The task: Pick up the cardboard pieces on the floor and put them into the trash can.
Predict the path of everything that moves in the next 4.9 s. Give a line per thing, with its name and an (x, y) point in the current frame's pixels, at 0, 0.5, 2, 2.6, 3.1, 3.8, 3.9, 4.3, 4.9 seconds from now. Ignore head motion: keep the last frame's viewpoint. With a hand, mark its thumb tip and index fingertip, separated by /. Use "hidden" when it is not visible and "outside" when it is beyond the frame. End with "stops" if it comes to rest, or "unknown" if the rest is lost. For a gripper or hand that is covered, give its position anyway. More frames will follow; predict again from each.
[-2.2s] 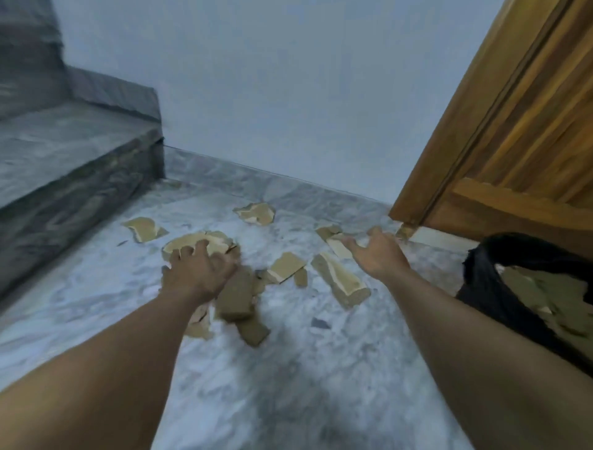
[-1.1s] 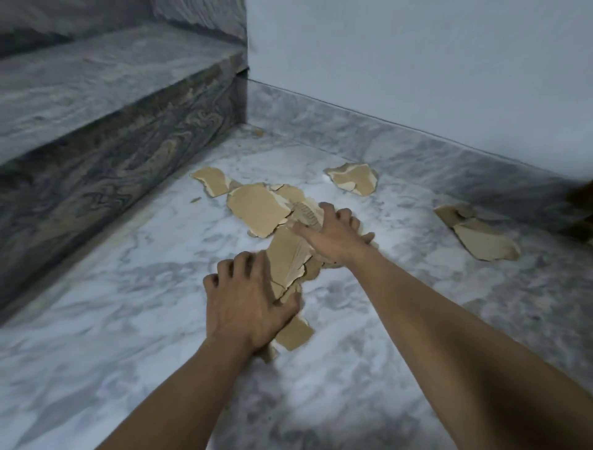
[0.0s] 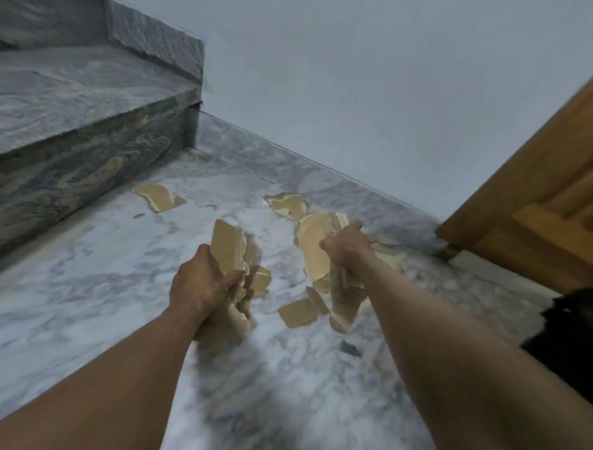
bunch of torn cardboard pieces: (232, 269) (500, 239) hidden hidden hidden hidden hidden hidden hidden
bunch of torn cardboard pieces: (326, 255) outside hidden hidden hidden hidden hidden hidden hidden
bunch of torn cardboard scraps: (287, 205) (287, 205) (287, 205) (287, 205) (287, 205) (280, 211) (285, 217) (290, 237) (282, 299)
pale torn cardboard pieces: (389, 258) (389, 258) (389, 258) (389, 258) (389, 258) (380, 251) (379, 254) (381, 269) (373, 324)
left hand: (244, 271)/(215, 262) (502, 229)/(449, 204) (301, 311)/(265, 263) (245, 250)/(227, 243) (242, 224)/(208, 194) (299, 228)/(284, 211) (302, 232)/(283, 219) (310, 252)/(295, 231) (305, 321)/(278, 274)
right hand: (327, 237)/(357, 226) outside (392, 265)/(423, 249) (285, 260)/(312, 244) (324, 245)/(356, 228) (333, 241)/(355, 239) (332, 242)/(354, 234) (337, 251)/(353, 244) (328, 304)/(344, 306)

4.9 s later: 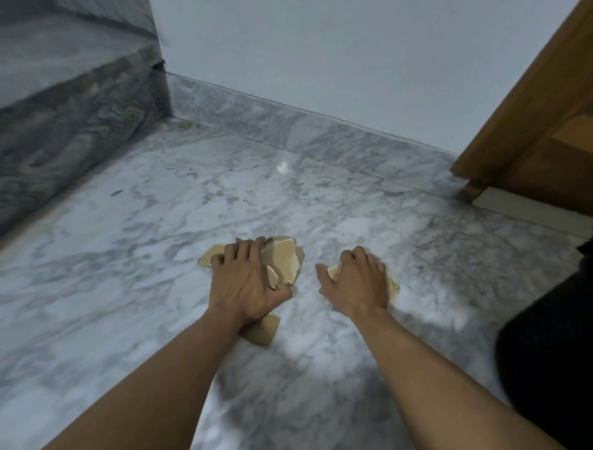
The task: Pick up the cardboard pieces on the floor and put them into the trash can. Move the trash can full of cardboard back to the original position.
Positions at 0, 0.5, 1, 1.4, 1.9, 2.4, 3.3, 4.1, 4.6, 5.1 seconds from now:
black mesh trash can with liner: (554, 353) (554, 353) (554, 353) (554, 353) (554, 353) (554, 353) (554, 353) (554, 353) outside outside
bunch of torn cardboard scraps: (271, 262) (267, 271) (270, 251) (286, 330) (277, 337) (282, 346) outside outside hidden hidden
pale torn cardboard pieces: (366, 280) (364, 301) (381, 309) (366, 341) (381, 359) (378, 371) outside outside hidden hidden
left hand: (292, 283)/(262, 237) (290, 279)/(254, 263) (289, 266)/(250, 242) (303, 349)/(271, 317) (292, 348)/(254, 306) (295, 351)/(255, 332) outside/(588, 101) outside outside outside
right hand: (321, 263)/(343, 264) (322, 269)/(350, 276) (356, 265)/(385, 277) (343, 297)/(369, 312) (339, 331)/(367, 335) (348, 336)/(374, 340) outside outside outside outside

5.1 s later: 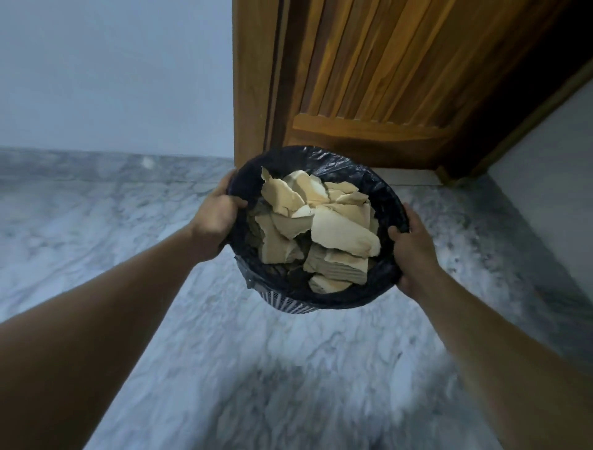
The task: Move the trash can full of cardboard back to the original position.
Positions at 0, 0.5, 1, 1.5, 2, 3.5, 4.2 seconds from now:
black mesh trash can with liner: (313, 232) (350, 175) outside hidden hidden hidden hidden
left hand: (241, 211)/(252, 173) outside unknown
right hand: (391, 229)/(398, 202) outside unknown

